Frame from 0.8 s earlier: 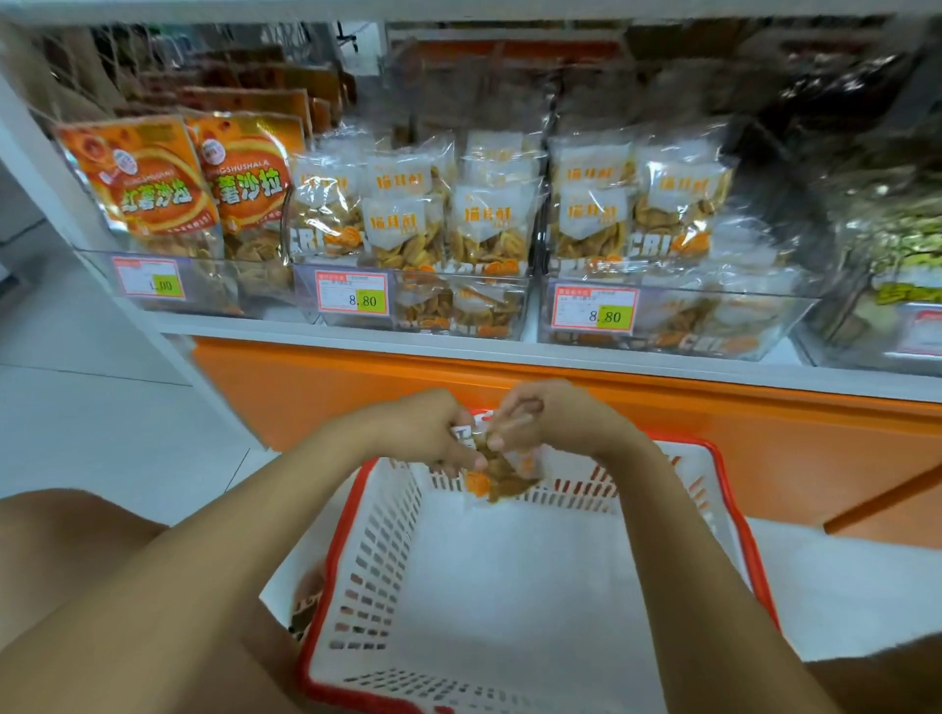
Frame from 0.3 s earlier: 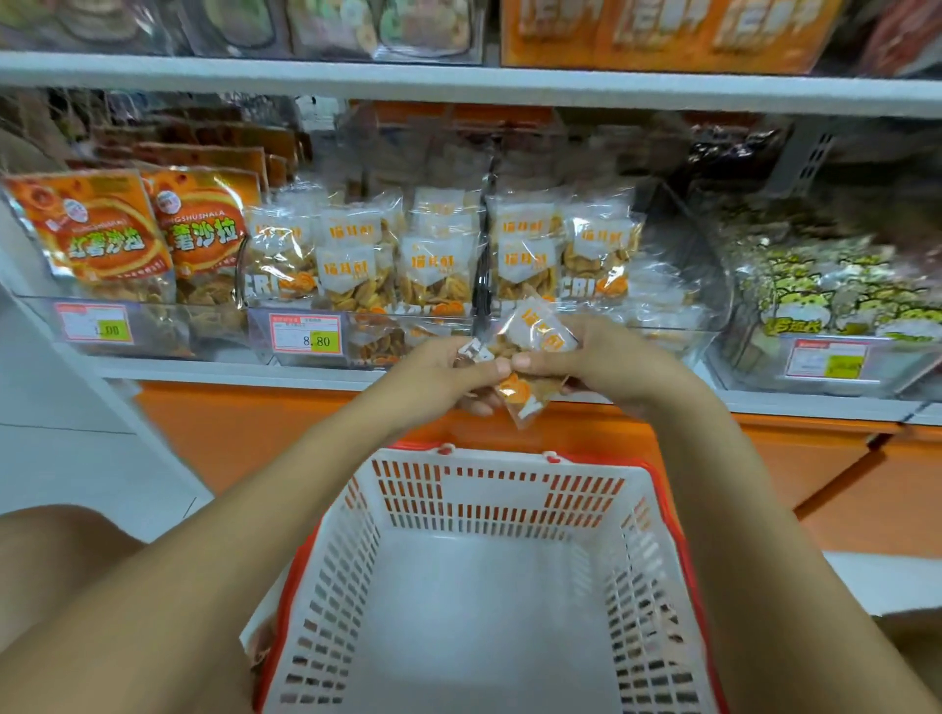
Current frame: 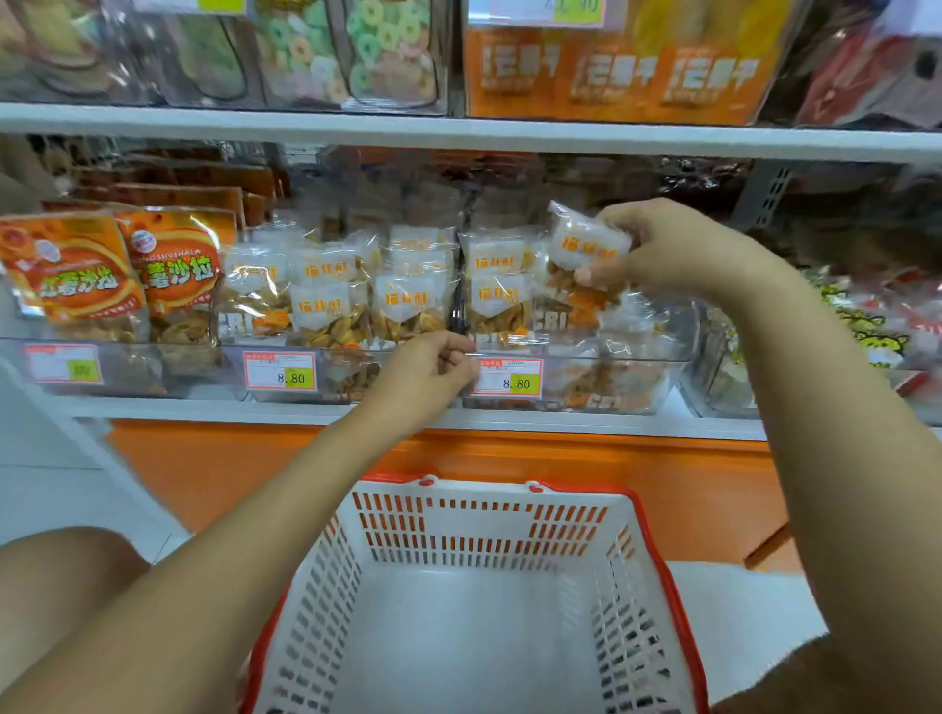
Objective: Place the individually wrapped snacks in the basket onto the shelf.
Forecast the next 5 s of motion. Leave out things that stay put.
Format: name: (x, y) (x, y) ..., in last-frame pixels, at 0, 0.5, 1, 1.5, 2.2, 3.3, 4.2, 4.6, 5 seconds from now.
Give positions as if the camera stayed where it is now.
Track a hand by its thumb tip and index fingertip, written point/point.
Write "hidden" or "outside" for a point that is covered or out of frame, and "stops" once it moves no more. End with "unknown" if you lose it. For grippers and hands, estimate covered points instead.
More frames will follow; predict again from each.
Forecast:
small clear snack packet with white and orange label: (581, 265) (572, 290) (568, 306) (575, 302) (580, 296) (560, 297) (549, 288) stops
left hand: (476, 354)/(474, 338) (465, 347)/(477, 330) (483, 321)/(487, 291) (537, 258)/(522, 247) (566, 251)/(527, 234) (560, 238)/(534, 225) (468, 250)/(432, 221) (466, 277)/(435, 253) (462, 252)/(436, 207)
right hand: (572, 279)/(583, 266) (568, 302)/(567, 256) (547, 304)/(560, 273) (572, 274)/(573, 280) (579, 242)/(579, 248) (565, 246)/(578, 229) (544, 249)/(565, 226) (545, 241)/(548, 251) (531, 233)/(544, 225)

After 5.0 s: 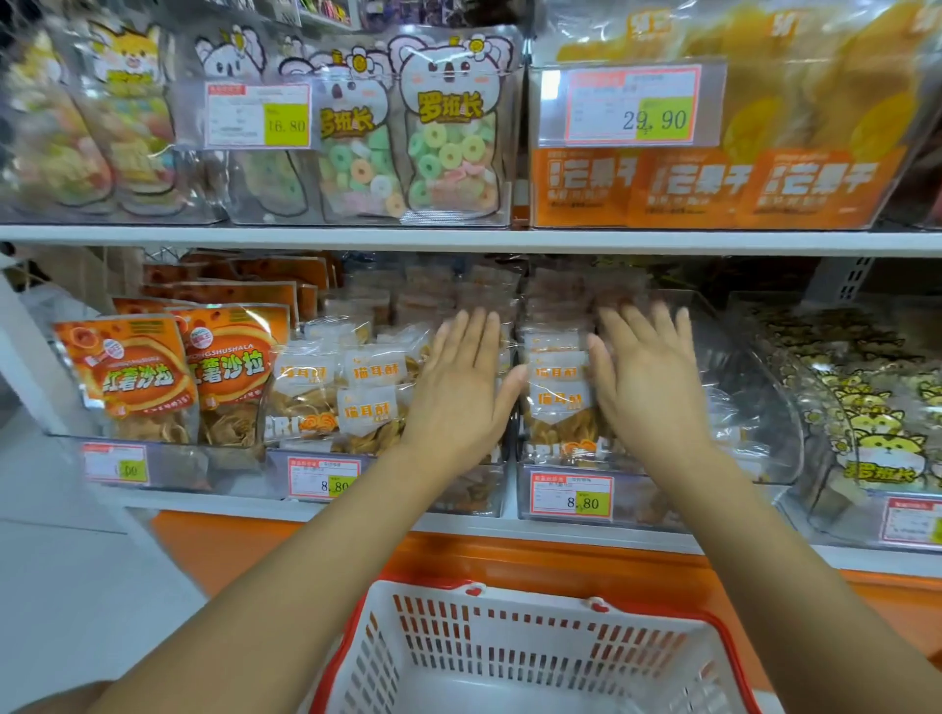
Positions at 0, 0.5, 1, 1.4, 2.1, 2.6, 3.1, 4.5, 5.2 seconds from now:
left hand: (522, 360)/(491, 305) (404, 391)/(388, 336) (416, 385)/(405, 356) (417, 355)/(408, 321) (419, 374)/(404, 326) (402, 377)/(385, 319) (179, 360)/(154, 329) (218, 417)/(184, 332) (266, 369)/(262, 341)
right hand: (597, 336)/(608, 321) (396, 321)/(407, 322) (398, 337)/(397, 334) (412, 302)/(415, 307) (434, 356)/(456, 326) (431, 370)/(450, 342) (265, 341)/(263, 297) (239, 340)/(263, 340) (297, 373)/(310, 349)

